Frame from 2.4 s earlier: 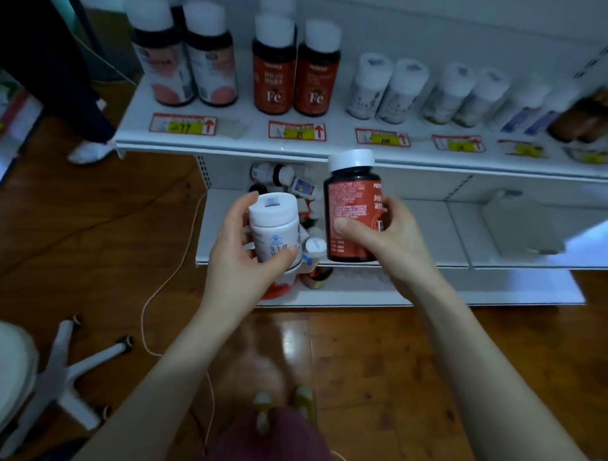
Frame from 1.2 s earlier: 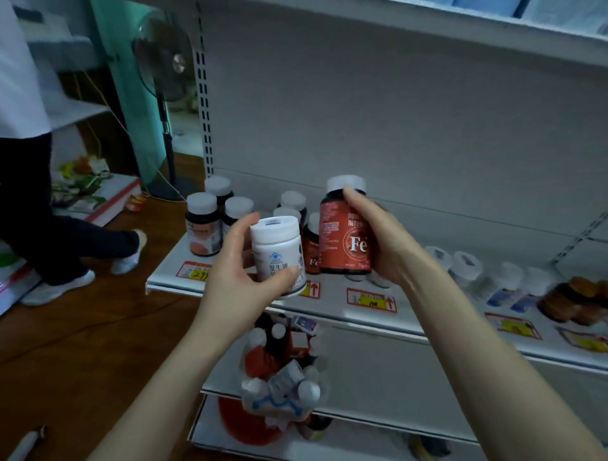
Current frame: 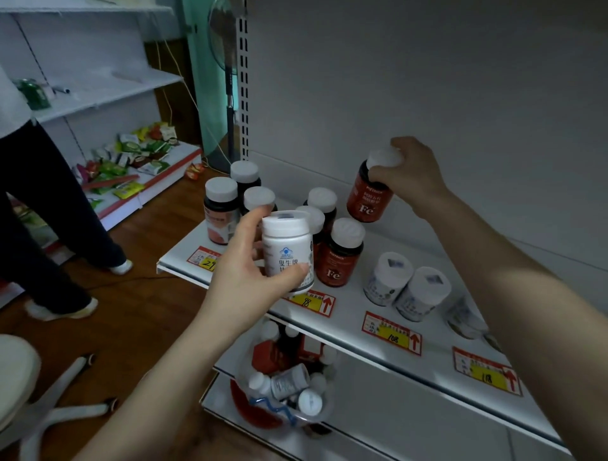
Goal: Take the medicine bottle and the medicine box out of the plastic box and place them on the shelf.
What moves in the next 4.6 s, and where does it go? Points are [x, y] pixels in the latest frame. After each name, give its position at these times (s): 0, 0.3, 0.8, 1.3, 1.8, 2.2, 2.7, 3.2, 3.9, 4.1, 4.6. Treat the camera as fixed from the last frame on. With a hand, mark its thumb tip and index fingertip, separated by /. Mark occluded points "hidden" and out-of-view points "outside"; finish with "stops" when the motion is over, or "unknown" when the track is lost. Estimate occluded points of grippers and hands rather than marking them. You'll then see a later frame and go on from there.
dark Fe bottle with red label: [372, 188] [363, 205] [354, 212] [348, 215] stops
white bottle with dark band: [288, 252] [283, 244] [287, 242] [295, 243] [317, 239] [371, 266] [458, 242] [423, 236] [396, 244] [396, 245] [400, 248]
left hand: [309, 265]/[277, 202] [302, 261]/[277, 200] [303, 257]/[277, 196] [311, 256]/[284, 195] [313, 248]/[318, 217] [362, 266]/[378, 240] [393, 324]/[377, 295] [368, 361]/[343, 342] [372, 362]/[346, 336] [370, 363]/[346, 334] [374, 369]/[364, 342]
right hand: [369, 168]/[391, 135] [358, 189]/[374, 171] [342, 209]/[356, 199] [350, 192]/[353, 195] [341, 179]/[331, 195] [380, 228]/[377, 232] [474, 224]/[480, 210] [425, 220]/[427, 206] [393, 245]/[392, 231] [395, 242]/[392, 233] [422, 228]/[413, 221]

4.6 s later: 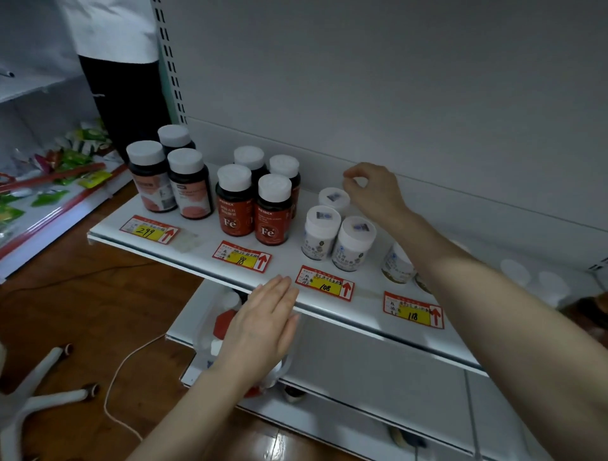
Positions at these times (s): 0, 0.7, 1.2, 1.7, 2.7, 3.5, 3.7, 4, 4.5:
white bottle with dark band: [252, 346] [252, 346] [252, 346] [249, 345] [295, 337] [307, 366] [306, 367] [302, 368] [279, 402]
white bottle with gold band: [267, 363] [267, 363] [267, 363] [267, 363] [267, 363] [271, 360] [271, 356] [265, 343] [224, 372]
left hand: [296, 313]/[293, 291] [194, 390]/[211, 362] [191, 359]/[193, 344] [198, 361]/[199, 341] [243, 349]/[245, 323] [265, 370]/[280, 351] [270, 368]/[283, 348] [274, 346]/[277, 327] [248, 366]/[242, 349]
right hand: [348, 178]/[342, 173] [306, 300]/[309, 288] [257, 337]/[264, 331] [251, 339]/[265, 330] [293, 332]/[315, 323] [304, 362]/[328, 348] [303, 362]/[326, 348] [298, 363]/[323, 349] [276, 392]/[309, 377]

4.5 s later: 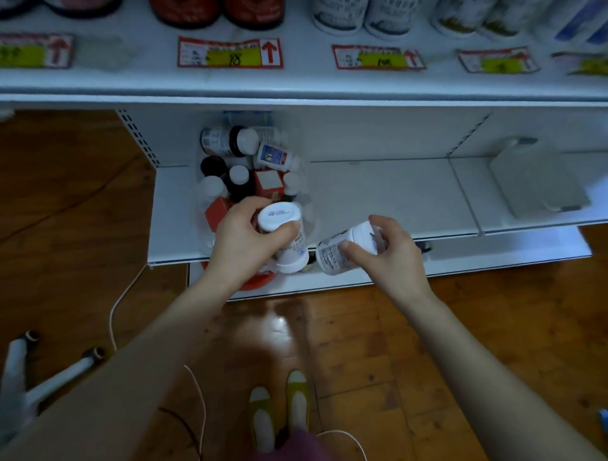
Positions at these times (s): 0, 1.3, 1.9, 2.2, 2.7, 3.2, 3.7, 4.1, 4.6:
white bottle with dark band: [349, 248] outside outside outside outside outside outside stops
white bottle with gold band: [284, 237] outside hidden hidden hidden outside outside outside outside
left hand: [303, 223]/[285, 209] outside outside unknown
right hand: [343, 239]/[369, 211] outside outside outside outside outside outside outside outside

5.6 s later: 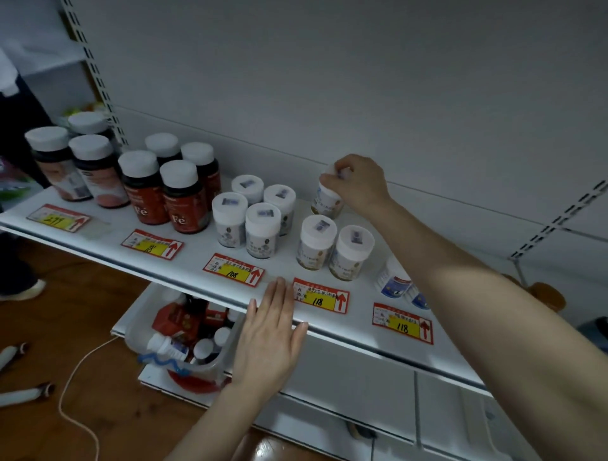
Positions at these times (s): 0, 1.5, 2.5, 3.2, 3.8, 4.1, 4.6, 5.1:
red medicine box: [176, 321] [176, 321] [176, 321] [170, 316] [176, 315] [196, 323] [200, 339] [200, 340]
left hand: [300, 312]/[285, 290] [231, 326]/[234, 302] [126, 344]/[135, 321] [138, 345]/[145, 327] [137, 348]/[143, 329] [145, 337]/[150, 319] [227, 297]/[234, 273] [229, 294]/[238, 277]
right hand: [324, 174]/[331, 172] [294, 184]/[292, 188] [162, 329]/[172, 322] [152, 326]/[175, 314] [158, 322]/[184, 305] [179, 327]/[207, 312] [182, 343]/[215, 327] [182, 343]/[213, 329]

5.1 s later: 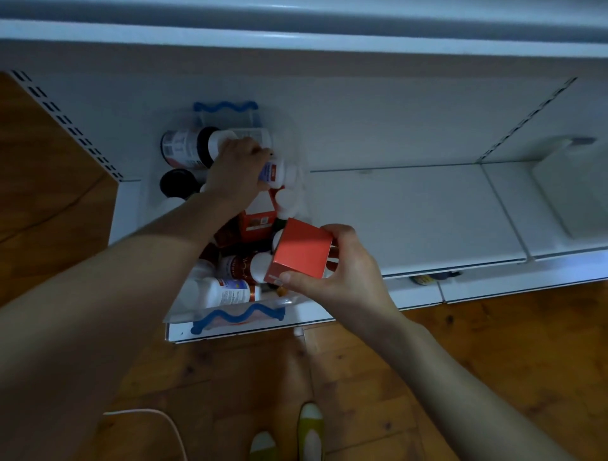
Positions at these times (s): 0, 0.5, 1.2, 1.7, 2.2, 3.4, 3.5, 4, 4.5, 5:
red medicine box: [300, 253] [297, 254] [309, 265] [535, 366] hidden hidden hidden hidden hidden hidden
small white bottle with blue label: [273, 172] [274, 164] [221, 196] [331, 340] hidden hidden hidden hidden outside outside
left hand: [265, 181]/[264, 149] [271, 175]/[260, 155] [236, 215]/[208, 190] [389, 394]/[294, 286] unknown
right hand: [274, 271]/[315, 225] [274, 271]/[314, 226] [282, 294]/[330, 231] [581, 412]/outside unknown

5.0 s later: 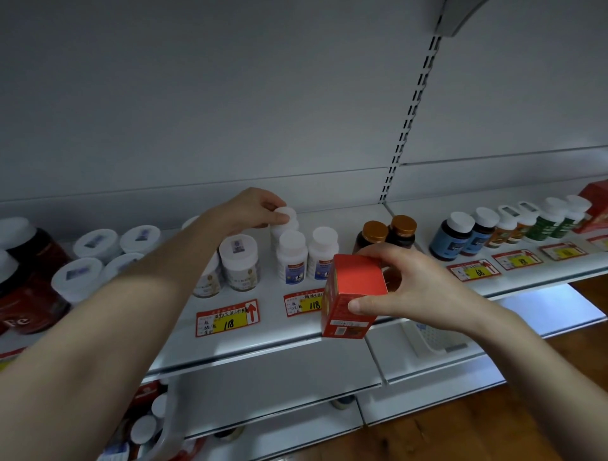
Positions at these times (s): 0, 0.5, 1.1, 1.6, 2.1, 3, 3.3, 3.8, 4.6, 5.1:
red medicine box: [353, 296] [353, 296] [447, 277] outside outside outside outside outside outside outside
left hand: [286, 218]/[286, 208] [285, 201]/[284, 193] [413, 256]/[417, 274] outside/[584, 291] outside outside outside outside/[604, 260] outside/[605, 258] outside
right hand: [345, 303]/[349, 256] [346, 301]/[347, 256] [470, 227]/[442, 238] outside outside outside outside outside [590, 179]/[575, 171] [605, 163]/[591, 165]

